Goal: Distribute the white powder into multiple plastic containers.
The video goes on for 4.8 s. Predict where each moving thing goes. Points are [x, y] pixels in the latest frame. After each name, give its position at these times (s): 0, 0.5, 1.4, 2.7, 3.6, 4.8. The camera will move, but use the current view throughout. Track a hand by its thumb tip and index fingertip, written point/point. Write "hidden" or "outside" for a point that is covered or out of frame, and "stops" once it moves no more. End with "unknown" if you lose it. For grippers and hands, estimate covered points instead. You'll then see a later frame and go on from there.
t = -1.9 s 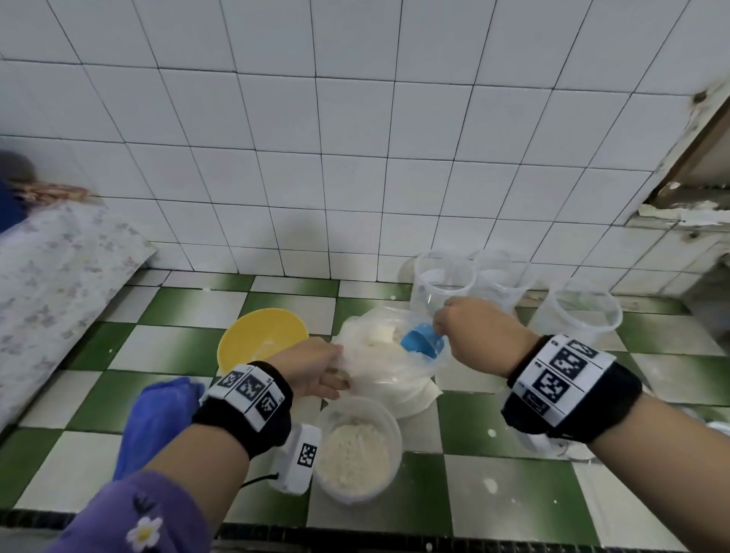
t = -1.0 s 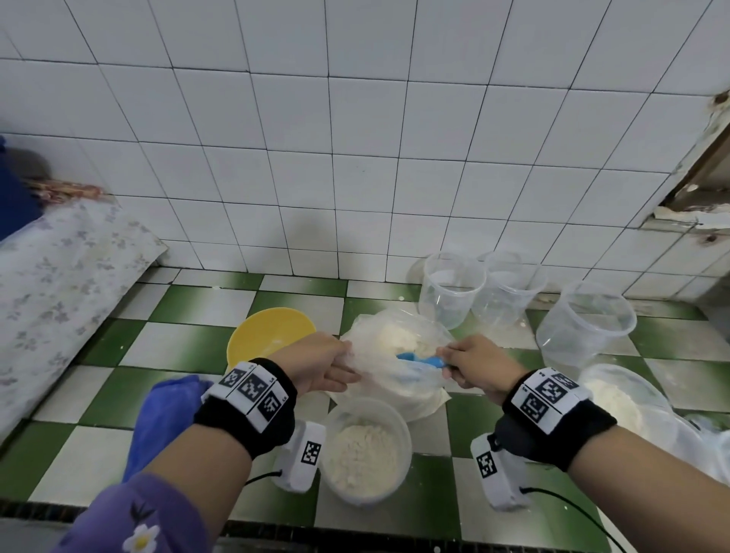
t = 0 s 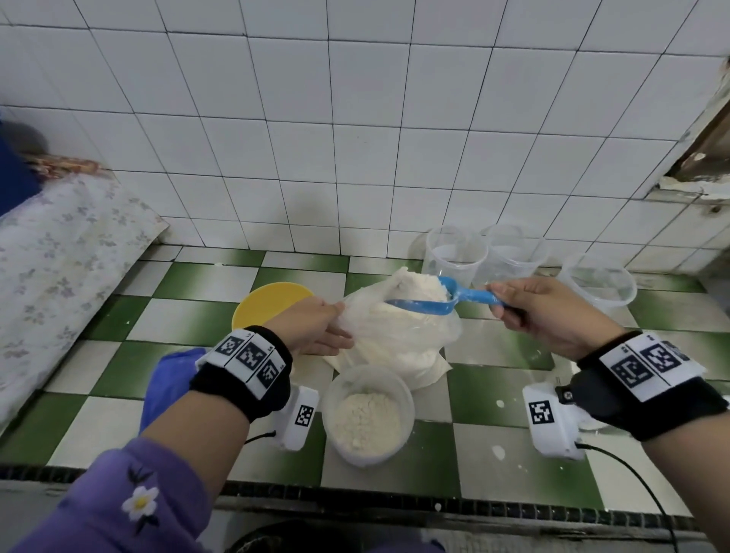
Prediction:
blue plastic scoop: [447, 298] [400, 390] [438, 334] [406, 314] [436, 304] [402, 385]
right hand: [493, 288]/[478, 298] [426, 383]/[414, 389] [496, 338]/[475, 343] [427, 313]/[426, 320] [470, 297]/[478, 322] [445, 393]/[427, 384]

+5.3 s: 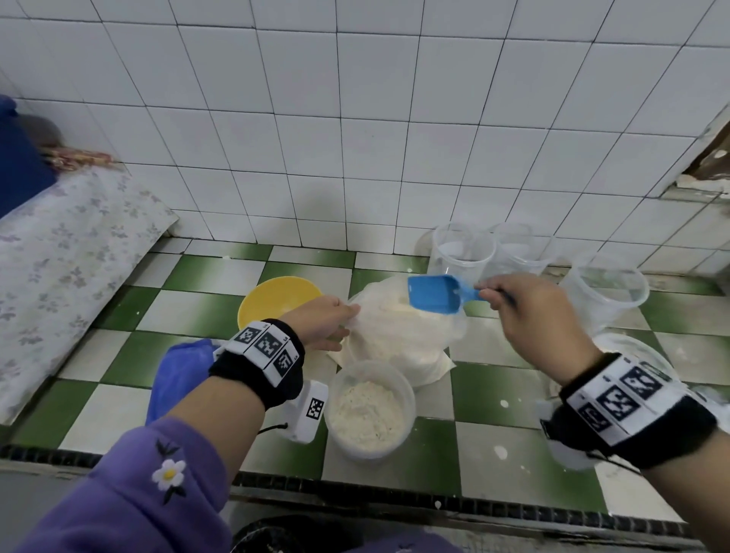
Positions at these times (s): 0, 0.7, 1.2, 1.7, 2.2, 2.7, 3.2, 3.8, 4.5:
blue plastic scoop: [448, 294] [417, 299] [409, 308] [415, 314] [437, 299] [428, 345] [391, 390] [383, 399] [388, 403]
left hand: [360, 307]/[354, 322] [359, 296]/[366, 305] [356, 293]/[365, 305] [360, 292]/[365, 307] [363, 300]/[355, 314] [355, 304]/[350, 316] stops
right hand: [486, 296]/[479, 296] [462, 330]/[444, 313] [436, 320]/[426, 315] [437, 302]/[425, 312] [479, 289]/[464, 295] [470, 329]/[461, 354] [438, 403]/[419, 390] [426, 412]/[408, 410] [433, 413]/[413, 413]

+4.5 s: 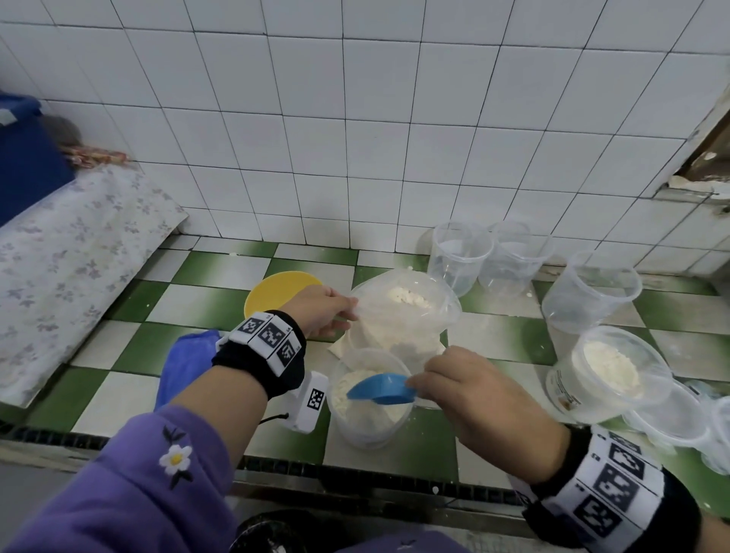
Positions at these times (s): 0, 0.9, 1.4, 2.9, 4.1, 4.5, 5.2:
blue plastic scoop: [388, 389] [430, 297] [427, 305] stops
clear round plastic container: [370, 400] [370, 400] [370, 400] [523, 346] [530, 333] stops
clear round plastic container: [590, 293] [590, 293] [590, 293] [590, 293] [608, 242] [407, 395] [346, 350]
left hand: [356, 299]/[350, 306] [354, 301]/[349, 311] [362, 325]/[353, 349] [390, 272]/[396, 272] [370, 279]/[367, 279] [352, 283]/[346, 302] [364, 298]/[361, 309]
right hand: [430, 393]/[411, 393] [461, 292]/[455, 299] [450, 319]/[456, 305] [570, 347]/[571, 368] [658, 241]/[643, 226] [438, 380]/[418, 374] [438, 319]/[433, 333]

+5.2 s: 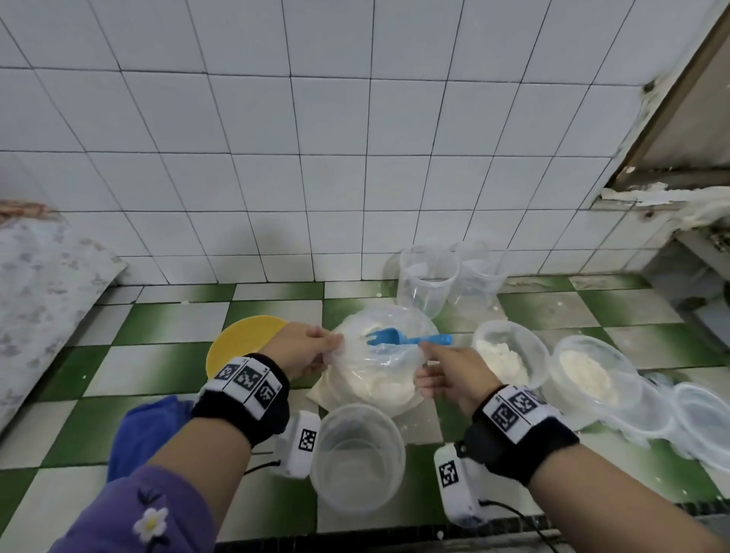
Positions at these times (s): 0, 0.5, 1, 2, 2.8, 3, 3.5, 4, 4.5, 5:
left hand: [342, 339]/[340, 352] [313, 341]/[333, 340] [349, 327]/[348, 339] [345, 299]/[353, 319] [339, 303]/[343, 316] [341, 290]/[343, 320] [342, 342]/[333, 340] [320, 328]/[327, 332] [332, 336]/[336, 333] [356, 323]/[353, 306]
right hand: [420, 351]/[416, 366] [441, 363]/[430, 356] [429, 368]/[419, 358] [438, 327]/[431, 342] [433, 326]/[419, 325] [435, 303]/[425, 312] [444, 347]/[441, 357] [435, 360]/[423, 353] [414, 358]/[399, 340] [418, 320]/[419, 311]

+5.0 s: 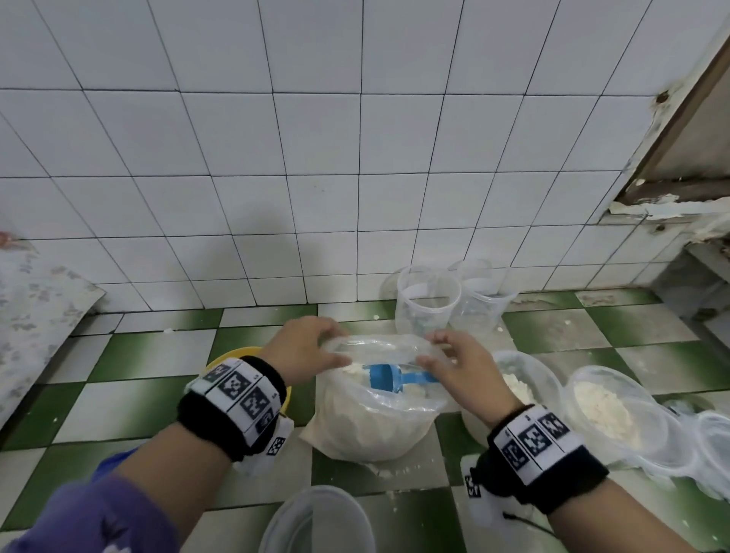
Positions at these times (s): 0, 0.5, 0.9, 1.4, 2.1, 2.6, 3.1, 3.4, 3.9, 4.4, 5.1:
left hand: [351, 361]/[348, 340] [334, 334]/[329, 355] [336, 372]/[319, 388] [319, 386]/[322, 388] [310, 401]/[332, 389] [341, 360]/[347, 344] [344, 362]/[344, 349] [349, 361]/[341, 369] [344, 349]/[342, 364] [337, 334]/[342, 361] [323, 392]/[322, 395]
right hand: [419, 356]/[421, 346] [407, 343]/[413, 350] [437, 392]/[442, 408] [436, 407]/[425, 399] [429, 411]/[419, 394] [416, 369]/[408, 364] [431, 380]/[419, 373] [430, 379]/[419, 370] [416, 365]/[408, 368] [425, 351]/[406, 364] [420, 408]/[416, 408]

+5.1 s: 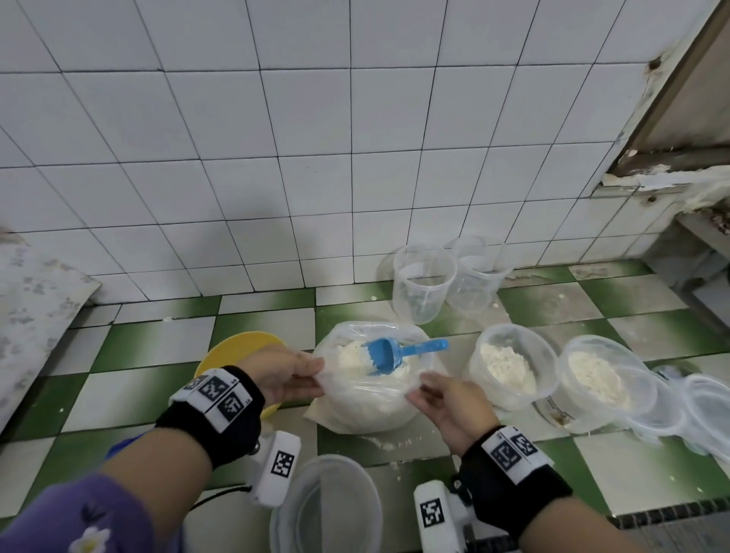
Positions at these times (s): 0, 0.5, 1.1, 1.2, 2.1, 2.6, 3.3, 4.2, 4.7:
clear round plastic container: [327, 509] [327, 509] [327, 509] [328, 527] [388, 468] stops
left hand: [325, 371]/[324, 373] [318, 382]/[332, 370] [285, 366]/[287, 378] [287, 393]/[287, 406] [331, 386]/[325, 402] [330, 384]/[326, 387] [330, 383]/[325, 386] [331, 361]/[330, 356] [328, 360]/[330, 360]
right hand: [420, 382]/[416, 382] [421, 391]/[414, 378] [373, 462]/[375, 462] [360, 489]/[355, 480] [437, 359]/[453, 331] [429, 333]/[408, 326] [425, 367]/[415, 359] [421, 357]/[417, 355] [430, 347]/[427, 350]

